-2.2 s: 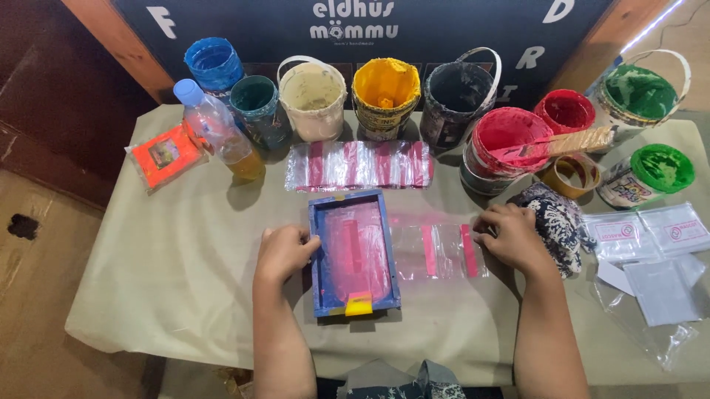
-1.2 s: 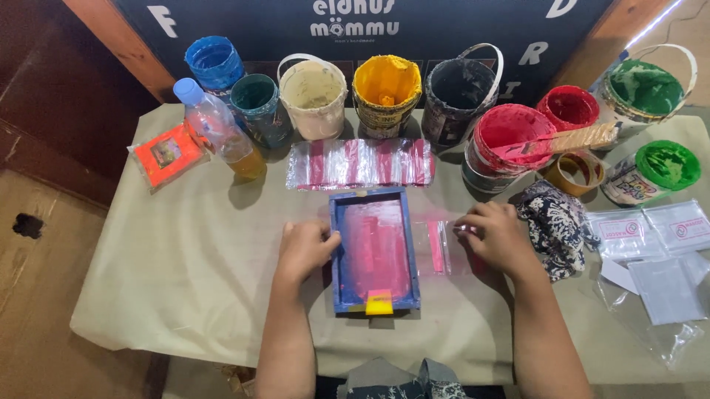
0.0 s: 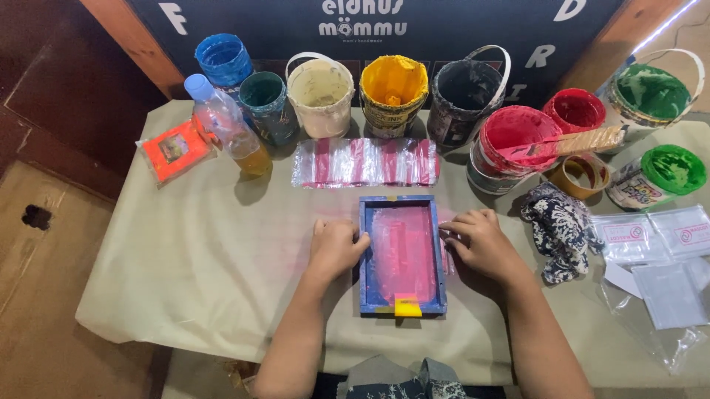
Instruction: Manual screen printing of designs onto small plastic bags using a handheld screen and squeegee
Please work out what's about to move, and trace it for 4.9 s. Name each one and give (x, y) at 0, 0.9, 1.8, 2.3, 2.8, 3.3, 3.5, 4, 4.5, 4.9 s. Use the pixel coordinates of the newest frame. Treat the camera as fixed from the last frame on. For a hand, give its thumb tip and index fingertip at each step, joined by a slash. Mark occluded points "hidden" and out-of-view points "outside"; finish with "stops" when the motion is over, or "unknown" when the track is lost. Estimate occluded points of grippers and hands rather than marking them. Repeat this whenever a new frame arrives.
blue wooden printing screen: (402, 256) (362, 236) (375, 246) (397, 246) (396, 244) (392, 245) (394, 246) stops
small yellow squeegee: (407, 307) (374, 285) (383, 296) (405, 296) (402, 294) (397, 295) stops
left hand: (369, 236)/(353, 249) (326, 227)/(317, 244) (342, 229)/(332, 243) (365, 226)/(353, 239) (363, 226)/(352, 236) (362, 226)/(349, 239) (362, 225)/(350, 238) (362, 228)/(350, 239) stops
right hand: (449, 241)/(441, 230) (426, 253)/(415, 243) (436, 242)/(422, 228) (446, 233)/(436, 222) (442, 231)/(433, 222) (443, 237)/(431, 226) stops

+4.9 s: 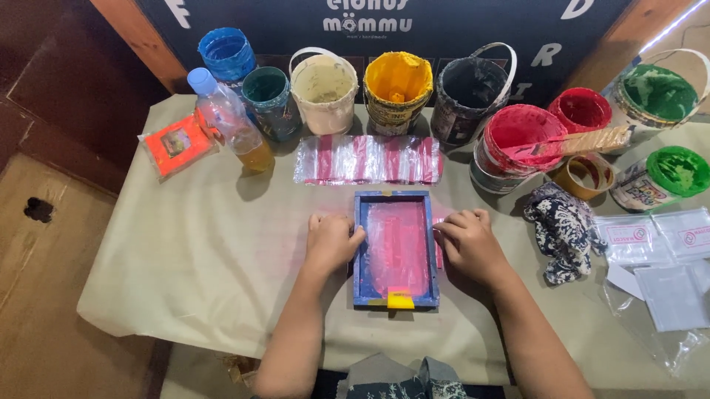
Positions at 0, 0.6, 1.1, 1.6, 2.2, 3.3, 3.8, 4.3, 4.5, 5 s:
small yellow squeegee: (401, 299) (401, 300) (398, 294) (408, 232) (396, 247) (399, 226) (388, 252) (400, 263) (397, 223) (397, 273)
left hand: (363, 231)/(350, 243) (361, 226)/(344, 228) (341, 215)/(345, 200) (356, 222)/(359, 198) stops
right hand: (444, 236)/(434, 229) (440, 239)/(435, 232) (403, 301)/(399, 294) (411, 237)/(405, 232) (402, 252)/(393, 246) (400, 235)/(402, 234) (393, 259)/(386, 250) (415, 271)/(401, 259) (409, 228)/(396, 220) (409, 277)/(396, 267)

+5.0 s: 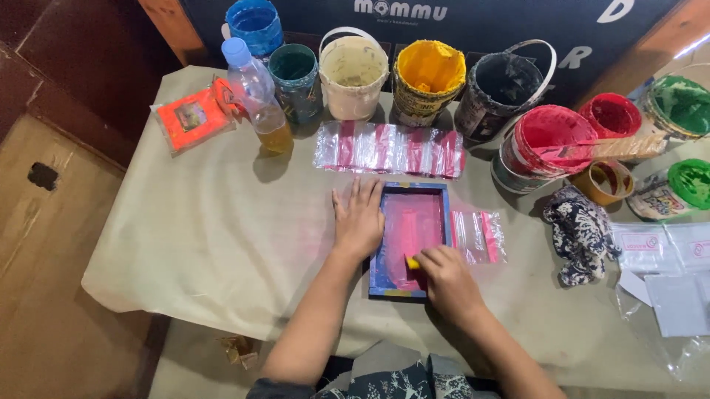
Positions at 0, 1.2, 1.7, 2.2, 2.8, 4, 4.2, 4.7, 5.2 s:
small yellow squeegee: (414, 264) (426, 283) (411, 220) (416, 282) (410, 260) (416, 294) (416, 294) (416, 294) (414, 287)
left hand: (377, 213)/(383, 183) (376, 213)/(382, 183) (378, 213)/(385, 184) (378, 214)/(384, 184) (377, 214)/(383, 182) (385, 212)/(374, 212) (382, 212)/(372, 214) (384, 209)/(370, 208) (390, 208)/(388, 183)
right hand: (425, 269)/(414, 259) (440, 290)/(427, 278) (419, 224)/(413, 219) (429, 289)/(420, 279) (420, 267)/(412, 257) (477, 251)/(479, 236) (474, 252)/(475, 237) (479, 258)/(477, 240) (421, 296)/(418, 283)

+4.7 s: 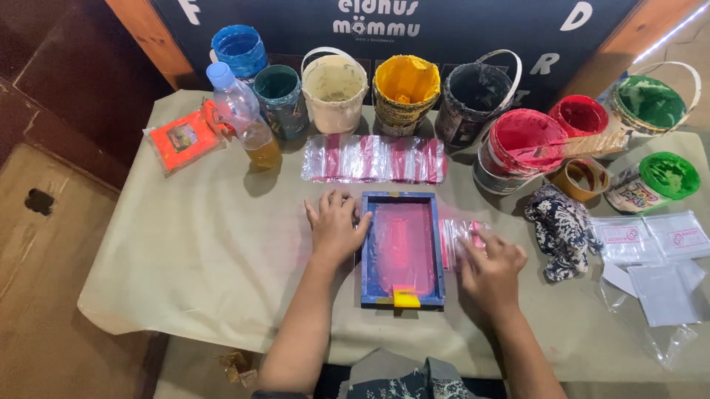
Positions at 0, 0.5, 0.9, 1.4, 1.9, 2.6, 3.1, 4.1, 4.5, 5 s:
small yellow squeegee: (406, 297) (404, 290) (401, 224) (401, 292) (384, 237) (399, 222) (404, 292) (416, 281) (417, 206) (422, 281)
left hand: (369, 215)/(356, 215) (374, 214)/(372, 191) stops
right hand: (464, 257)/(460, 241) (409, 297)/(405, 285) (411, 229)/(401, 222) (417, 299)/(398, 288) (394, 241)/(382, 236) (411, 225)/(398, 219) (419, 296)/(406, 291) (428, 286)/(417, 283) (425, 210)/(420, 206) (436, 293)/(426, 281)

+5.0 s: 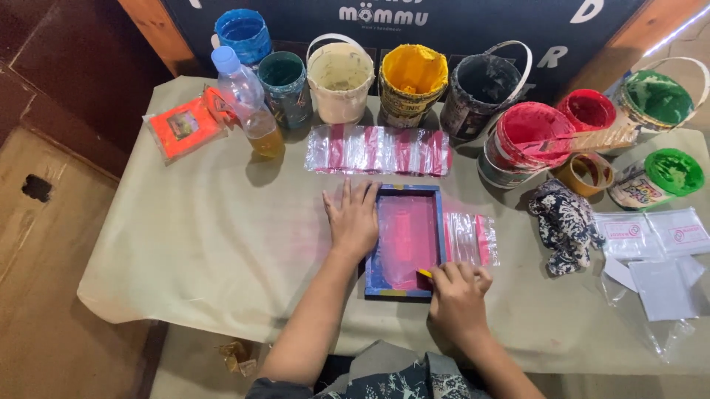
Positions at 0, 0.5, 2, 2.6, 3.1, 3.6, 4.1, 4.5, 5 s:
small yellow squeegee: (425, 275) (389, 272) (414, 269) (401, 216) (409, 288) (410, 217) (412, 288) (424, 216) (420, 257)
right hand: (440, 287)/(430, 274) (396, 276)/(392, 277) (426, 275)/(417, 266) (410, 219)/(404, 213) (422, 298)/(412, 285) (421, 219)/(412, 215) (426, 298)/(413, 284) (439, 221)/(430, 214) (435, 266)/(421, 254)

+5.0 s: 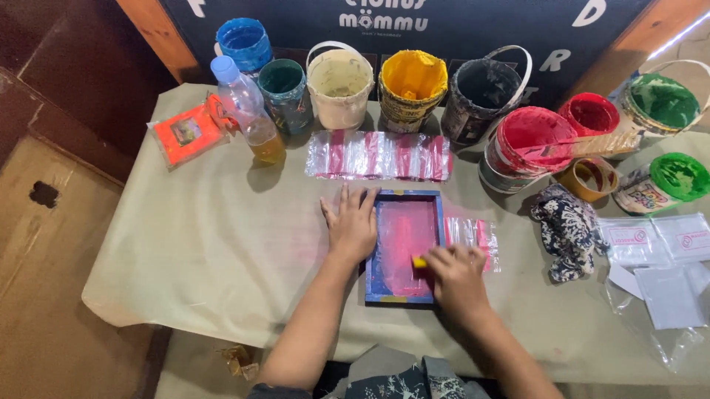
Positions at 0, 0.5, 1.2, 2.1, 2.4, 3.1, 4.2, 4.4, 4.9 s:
small yellow squeegee: (419, 263) (423, 284) (423, 284) (421, 281) (419, 271) (414, 252) (411, 287) (418, 247) (403, 261)
clear pink-striped plastic bags: (454, 236) (464, 255) (460, 237) (454, 239) stops
left hand: (373, 210)/(378, 191) (354, 204)/(345, 205) (378, 222)/(360, 228) (376, 218)/(363, 221) (374, 218)/(360, 226) (352, 228)/(342, 209) (378, 238)/(373, 195) (375, 249)/(375, 201) (376, 244)/(372, 199)
right hand: (434, 271)/(420, 259) (478, 236)/(471, 227) (466, 225)/(464, 222) (427, 291)/(430, 279) (430, 279)/(422, 271) (419, 256)/(417, 252) (423, 293)/(415, 280) (424, 252)/(421, 247) (411, 269)/(404, 256)

